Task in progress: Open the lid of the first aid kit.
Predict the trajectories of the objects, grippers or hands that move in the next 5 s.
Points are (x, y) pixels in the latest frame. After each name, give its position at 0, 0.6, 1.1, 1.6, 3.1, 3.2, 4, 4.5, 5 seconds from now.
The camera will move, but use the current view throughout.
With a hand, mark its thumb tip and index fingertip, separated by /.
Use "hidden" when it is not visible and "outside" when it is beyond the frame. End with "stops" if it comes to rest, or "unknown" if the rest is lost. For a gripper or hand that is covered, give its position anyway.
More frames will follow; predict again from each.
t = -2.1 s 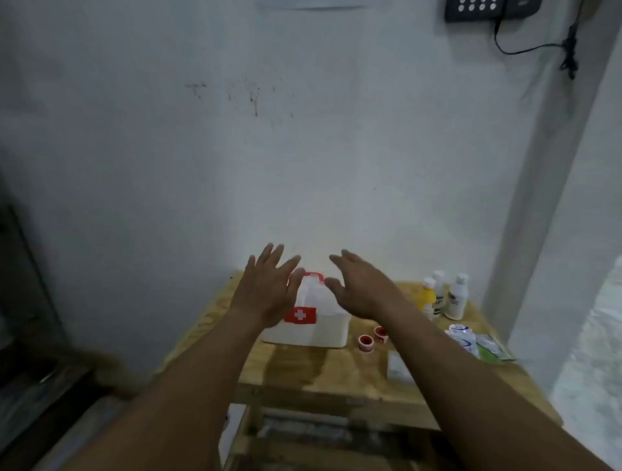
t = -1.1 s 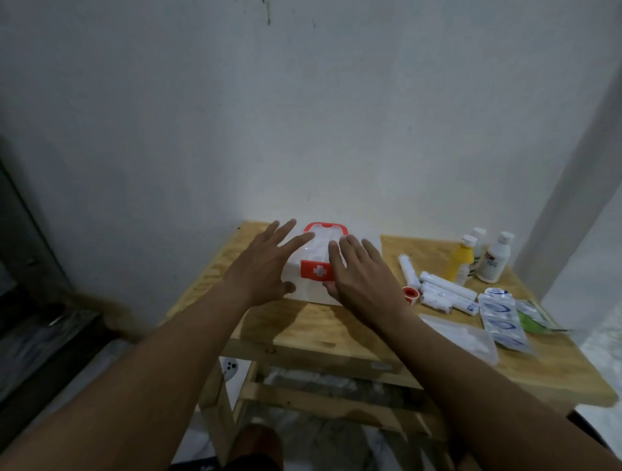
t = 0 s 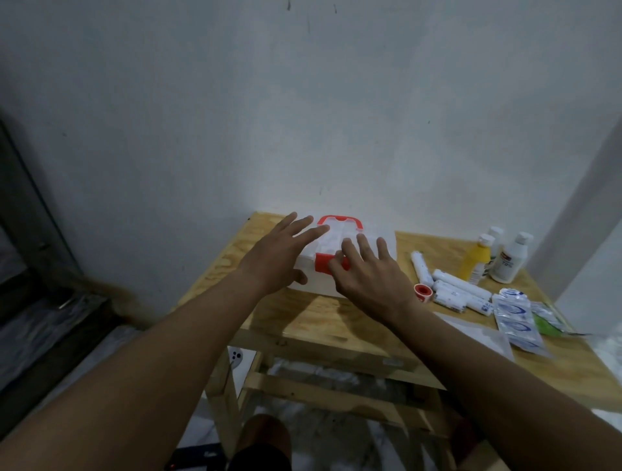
clear first aid kit lid with red handle and latch: (336, 239) (337, 236) (337, 235) (339, 233) (342, 198) (344, 194) (341, 206) (339, 225) (347, 224)
left hand: (307, 275)/(323, 220) (321, 273)/(321, 217) (305, 236)/(295, 212) (295, 235)/(286, 214) (293, 179)/(291, 182) (294, 176)/(292, 174) (293, 223)/(291, 198) (290, 222)/(292, 218) (299, 221)/(299, 221)
right hand: (345, 278)/(342, 249) (345, 240)/(353, 247) (387, 239)/(377, 227) (388, 252)/(395, 223) (402, 205)/(398, 204) (404, 194)/(400, 196) (380, 233)/(378, 220) (384, 232)/(378, 231) (394, 247)/(386, 247)

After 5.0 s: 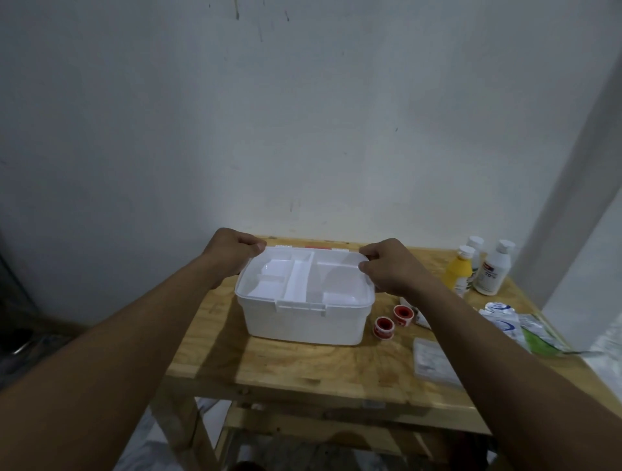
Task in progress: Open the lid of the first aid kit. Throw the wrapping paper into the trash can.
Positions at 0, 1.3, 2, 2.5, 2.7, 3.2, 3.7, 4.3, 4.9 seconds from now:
silver wrapper strip with blue print: (503, 322) (503, 322) (503, 322) (517, 341) (521, 340) (579, 302) (579, 375) (538, 406) outside
green and silver wrapper: (539, 335) (539, 335) (545, 339) (574, 336) (590, 333) outside outside outside outside
left hand: (263, 245)/(264, 244) (476, 275)/(479, 277) (521, 347)/(513, 350) (540, 362)/(509, 313) (547, 369)/(502, 310) (593, 308)/(576, 302) (605, 378)/(584, 354) (571, 388)/(555, 371) (585, 394)/(565, 374)
right hand: (368, 267)/(361, 267) (537, 271)/(527, 254) (553, 350)/(577, 348) (606, 351)/(608, 347) outside outside outside outside outside

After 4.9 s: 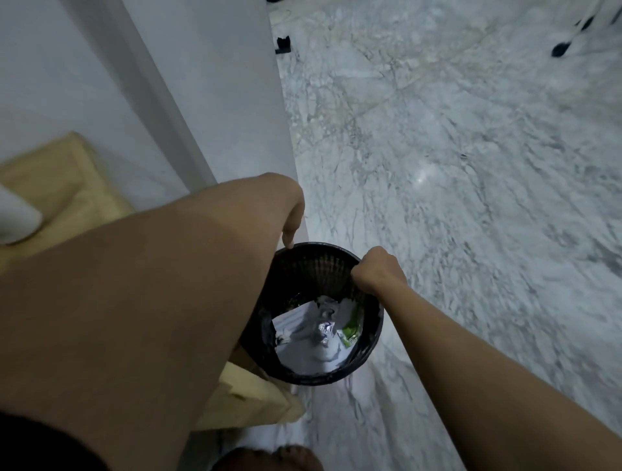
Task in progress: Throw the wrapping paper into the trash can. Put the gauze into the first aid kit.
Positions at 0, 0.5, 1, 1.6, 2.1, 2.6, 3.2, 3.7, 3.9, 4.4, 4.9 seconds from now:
left hand: (287, 246)/(273, 230) (221, 191)/(214, 177) unknown
right hand: (366, 273)/(369, 271) (304, 202)/(314, 199) outside unknown

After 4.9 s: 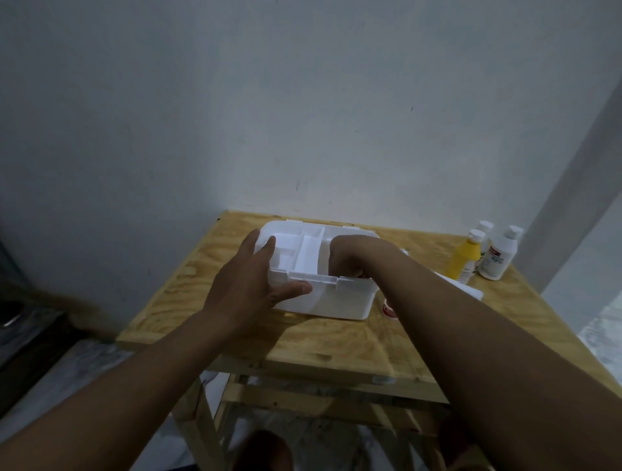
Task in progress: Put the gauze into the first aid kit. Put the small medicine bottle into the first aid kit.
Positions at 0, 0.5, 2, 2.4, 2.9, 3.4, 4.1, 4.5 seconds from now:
small red and white tape roll: (389, 309) (389, 309) (389, 309) (394, 304) (403, 297) (413, 288) (268, 238) (263, 248)
small red and white tape roll: (411, 297) (411, 297) (411, 297) (411, 297) (408, 295) (437, 262) (322, 234) (286, 240)
left hand: (310, 284)/(275, 232) (311, 284)/(277, 233) (416, 301)/(409, 281) (408, 325)/(406, 313) (406, 320)/(405, 303) (431, 287)/(411, 278) (280, 246)/(273, 231) (273, 254)/(268, 236)
right hand: (331, 276)/(334, 269) (336, 265)/(318, 266) (438, 231)/(413, 230) (418, 286)/(402, 269) (408, 298)/(410, 291) (436, 265)/(435, 255) (316, 237)/(320, 230) (284, 244)/(287, 233)

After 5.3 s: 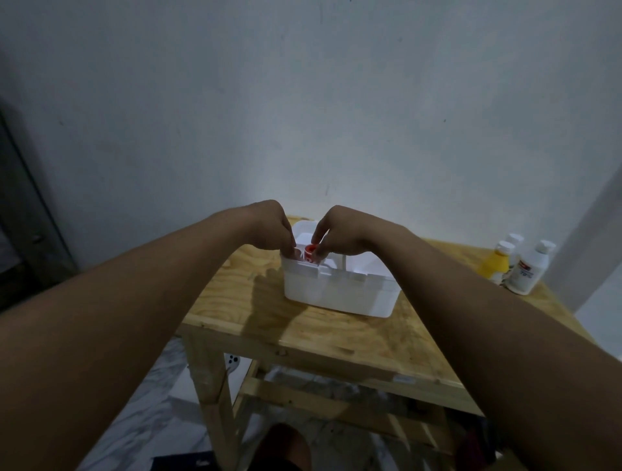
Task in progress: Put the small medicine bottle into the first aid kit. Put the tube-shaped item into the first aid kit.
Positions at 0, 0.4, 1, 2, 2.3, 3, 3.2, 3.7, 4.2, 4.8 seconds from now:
short white bandage roll: (460, 311) (460, 311) (460, 311) (466, 319) (464, 320) (434, 238) (382, 211) (320, 217) (312, 235) (311, 235)
long white wrapped bandage roll: (477, 294) (477, 294) (477, 294) (477, 293) (484, 296) (492, 265) (438, 246) (350, 241) (336, 254) (334, 254)
left hand: (296, 250)/(293, 244) (311, 239)/(308, 230) (450, 253)/(453, 250) (469, 306)/(470, 302) (468, 314)/(467, 311) (447, 239)/(432, 238) (397, 208)/(376, 217) (318, 227)/(309, 221) (316, 233)/(301, 226) (317, 232)/(301, 227)
right hand: (311, 252)/(314, 245) (347, 235)/(338, 235) (487, 258)/(469, 259) (497, 317)/(502, 313) (502, 321)/(514, 317) (486, 263)/(525, 277) (436, 248)/(469, 254) (346, 231)/(361, 236) (339, 247)/(348, 246) (343, 240)/(351, 243)

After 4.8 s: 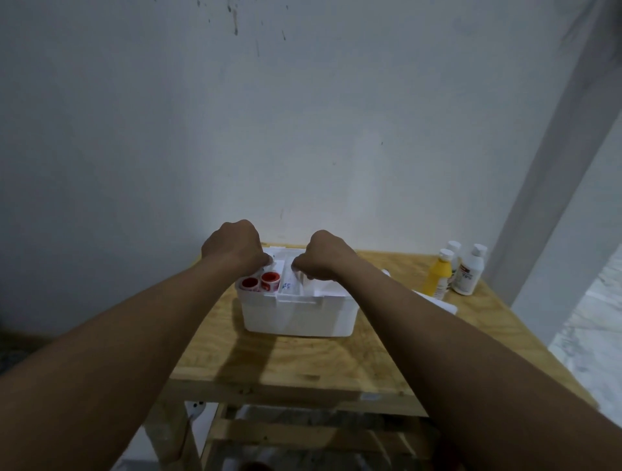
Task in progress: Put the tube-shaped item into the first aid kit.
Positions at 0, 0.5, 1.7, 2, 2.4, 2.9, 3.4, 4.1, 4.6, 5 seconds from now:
long white wrapped bandage roll: (398, 289) (398, 289) (406, 281) (410, 268) (434, 223) (355, 196) (326, 209) (323, 220) (324, 252) (329, 275)
long white wrapped bandage roll: (436, 303) (436, 303) (429, 302) (444, 301) (459, 282) (397, 245) (362, 248) (357, 261) (351, 267) (345, 279)
left hand: (273, 259)/(256, 255) (348, 238)/(341, 241) (399, 271)/(398, 292) (404, 275)/(400, 281) (418, 237)/(422, 237) (362, 218)/(357, 226) (321, 229)/(325, 228) (333, 224)/(322, 234) (335, 241)/(332, 224) (332, 278)/(336, 260)
right hand: (299, 264)/(307, 267) (397, 247)/(381, 253) (447, 310)/(452, 298) (459, 306)/(465, 295) (473, 281)/(478, 289) (412, 236)/(413, 236) (378, 238)/(378, 241) (363, 245)/(363, 239) (358, 252)/(355, 245) (352, 274)/(346, 266)

